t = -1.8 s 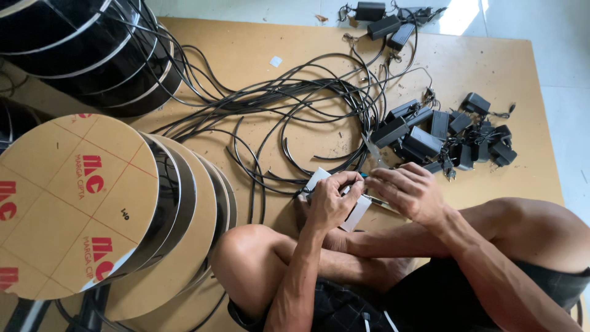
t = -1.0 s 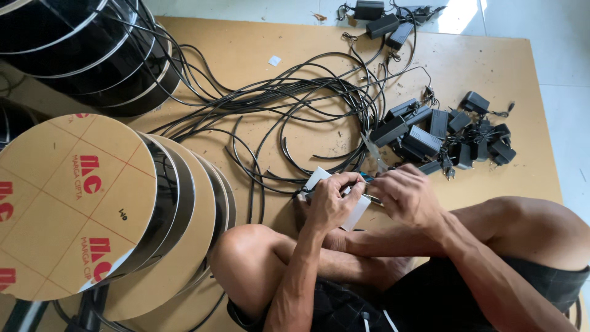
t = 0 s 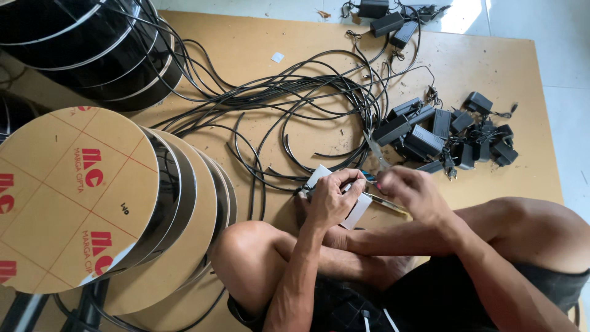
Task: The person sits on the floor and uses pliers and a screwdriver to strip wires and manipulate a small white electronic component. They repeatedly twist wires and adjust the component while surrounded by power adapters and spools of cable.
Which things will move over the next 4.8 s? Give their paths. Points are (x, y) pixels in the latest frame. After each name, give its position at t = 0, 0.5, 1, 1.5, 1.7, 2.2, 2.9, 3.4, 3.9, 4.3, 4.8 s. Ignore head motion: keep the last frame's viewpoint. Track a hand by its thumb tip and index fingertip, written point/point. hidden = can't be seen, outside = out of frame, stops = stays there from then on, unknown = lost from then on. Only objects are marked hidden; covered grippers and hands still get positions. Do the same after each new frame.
black power adapter cord with stripped ends: (349, 184) (352, 186) (351, 186) (352, 187) (352, 188) (354, 187) (355, 188) (357, 190) (352, 187) (328, 171) (314, 162)
left hand: (363, 181)/(366, 180) (366, 183)/(370, 182) (365, 182)/(368, 181) (365, 184)/(369, 184) (366, 183)/(370, 182) (367, 185)/(370, 185) (369, 184)/(370, 185) (371, 189)/(373, 186) (366, 183)/(366, 180) (344, 165)/(344, 163) (323, 156)/(324, 153)
right hand: (379, 178)/(383, 188) (371, 179)/(374, 194) (375, 184)/(380, 196) (382, 188)/(372, 184) (374, 184)/(376, 189) (381, 189)/(373, 186) (383, 181)/(378, 173) (380, 188)/(380, 187) (367, 183)/(382, 188) (372, 199)/(362, 195) (334, 197)/(332, 194)

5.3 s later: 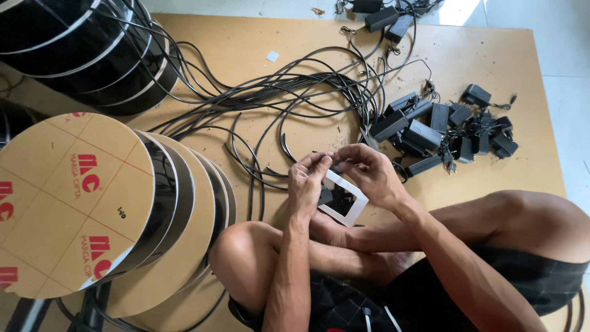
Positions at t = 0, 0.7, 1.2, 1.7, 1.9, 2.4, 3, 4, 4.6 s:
black power adapter cord with stripped ends: (321, 161) (335, 167) (334, 168) (337, 168) (338, 168) (339, 169) (339, 169) (337, 175) (341, 174)
left hand: (330, 156)/(333, 153) (348, 165)/(350, 159) (343, 164)/(346, 161) (344, 165)/(348, 163) (346, 164)/(350, 162) (349, 169)/(350, 162) (348, 165)/(350, 163) (351, 169)/(354, 169) (353, 169)/(356, 166)
right hand: (337, 167)/(333, 155) (349, 164)/(348, 158) (351, 162)/(345, 161) (348, 168)/(347, 167) (351, 165)/(349, 166) (356, 161)/(353, 160) (357, 163)/(354, 160) (354, 166)/(349, 168) (355, 164)/(354, 168)

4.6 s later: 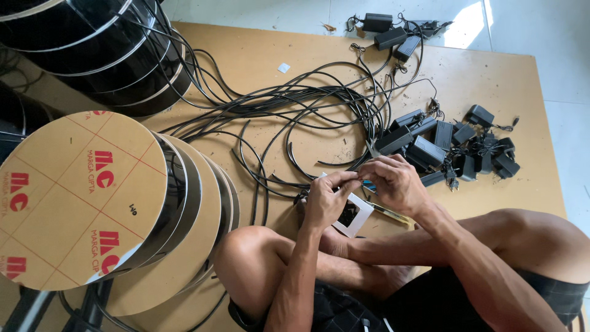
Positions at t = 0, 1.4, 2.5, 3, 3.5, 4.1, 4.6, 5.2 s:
black power adapter cord with stripped ends: (347, 183) (322, 166) (320, 163) (322, 163) (322, 166) (324, 166) (325, 166) (339, 170)
left hand: (359, 179)/(362, 176) (329, 163)/(329, 158) (327, 161)/(328, 158) (330, 161)/(330, 156) (331, 163)/(332, 159) (332, 163)/(334, 160) (335, 163)/(336, 161) (346, 168)/(349, 165)
right hand: (361, 174)/(359, 177) (364, 199)/(355, 198) (351, 190)/(345, 184) (347, 198)/(343, 194) (328, 202)/(330, 198) (324, 206)/(328, 202) (327, 209)/(329, 202) (370, 177)/(366, 168)

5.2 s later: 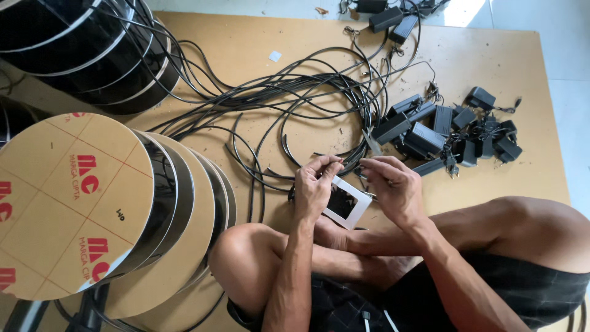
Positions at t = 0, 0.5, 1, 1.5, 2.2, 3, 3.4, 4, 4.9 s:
black power adapter cord with stripped ends: (332, 165) (333, 168) (335, 170) (340, 171) (342, 171) (344, 177) (331, 163) (325, 158) (345, 173)
left hand: (340, 163)/(342, 159) (343, 166)/(346, 164) (344, 166)/(347, 165) (353, 171)/(351, 155) (357, 170)/(357, 166) (355, 174)/(357, 169) (342, 162)/(342, 158) (336, 157)/(335, 152) (357, 170)/(358, 164)
right hand: (364, 171)/(360, 162) (358, 169)/(355, 167) (358, 170)/(351, 168) (362, 166)/(356, 164) (358, 166)/(353, 159) (361, 170)/(358, 166) (370, 181)/(362, 172) (323, 198)/(332, 201) (376, 176)/(376, 170)

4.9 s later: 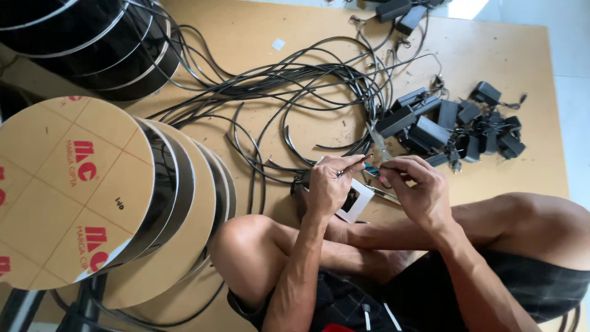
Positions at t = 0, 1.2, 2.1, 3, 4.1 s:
black power adapter cord with stripped ends: (352, 166) (365, 169) (367, 173) (367, 174) (362, 167)
left hand: (365, 164)/(366, 158) (365, 173)/(374, 167) (374, 174)/(376, 169) (373, 175)/(376, 172) (373, 171)/(371, 157)
right hand: (383, 170)/(384, 164) (387, 170)/(379, 169) (384, 176)/(379, 177) (385, 177)/(377, 178) (384, 167)/(378, 164)

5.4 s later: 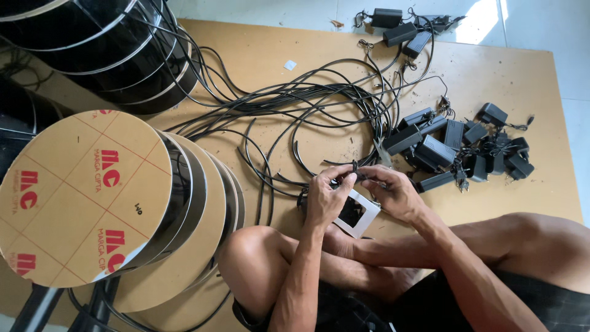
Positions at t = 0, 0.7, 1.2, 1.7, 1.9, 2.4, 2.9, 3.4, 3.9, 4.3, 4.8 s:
black power adapter cord with stripped ends: (347, 175) (355, 176) (364, 179) (370, 180) (370, 181) (371, 180) (371, 181) (371, 181) (353, 178) stops
blue and pink lighter: hidden hidden hidden hidden hidden hidden hidden hidden (372, 184) (372, 185) (395, 179)
left hand: (356, 176)/(356, 168) (362, 176)/(363, 168) (369, 177)/(372, 176) (380, 184)/(377, 175) (378, 185)/(378, 177) (376, 185)/(378, 176) (376, 185)/(378, 178) (376, 186)/(377, 179) (365, 177)/(364, 171) (370, 177)/(361, 173) (369, 174)/(363, 172)
right hand: (361, 184)/(355, 171) (364, 184)/(363, 181) (370, 183)/(371, 177) (379, 176)/(378, 172) (378, 177)/(379, 173) (374, 181)/(374, 179) (375, 180)/(378, 179) (373, 180)/(375, 179) (379, 188)/(378, 185) (377, 186)/(376, 186) (395, 186)/(395, 174)

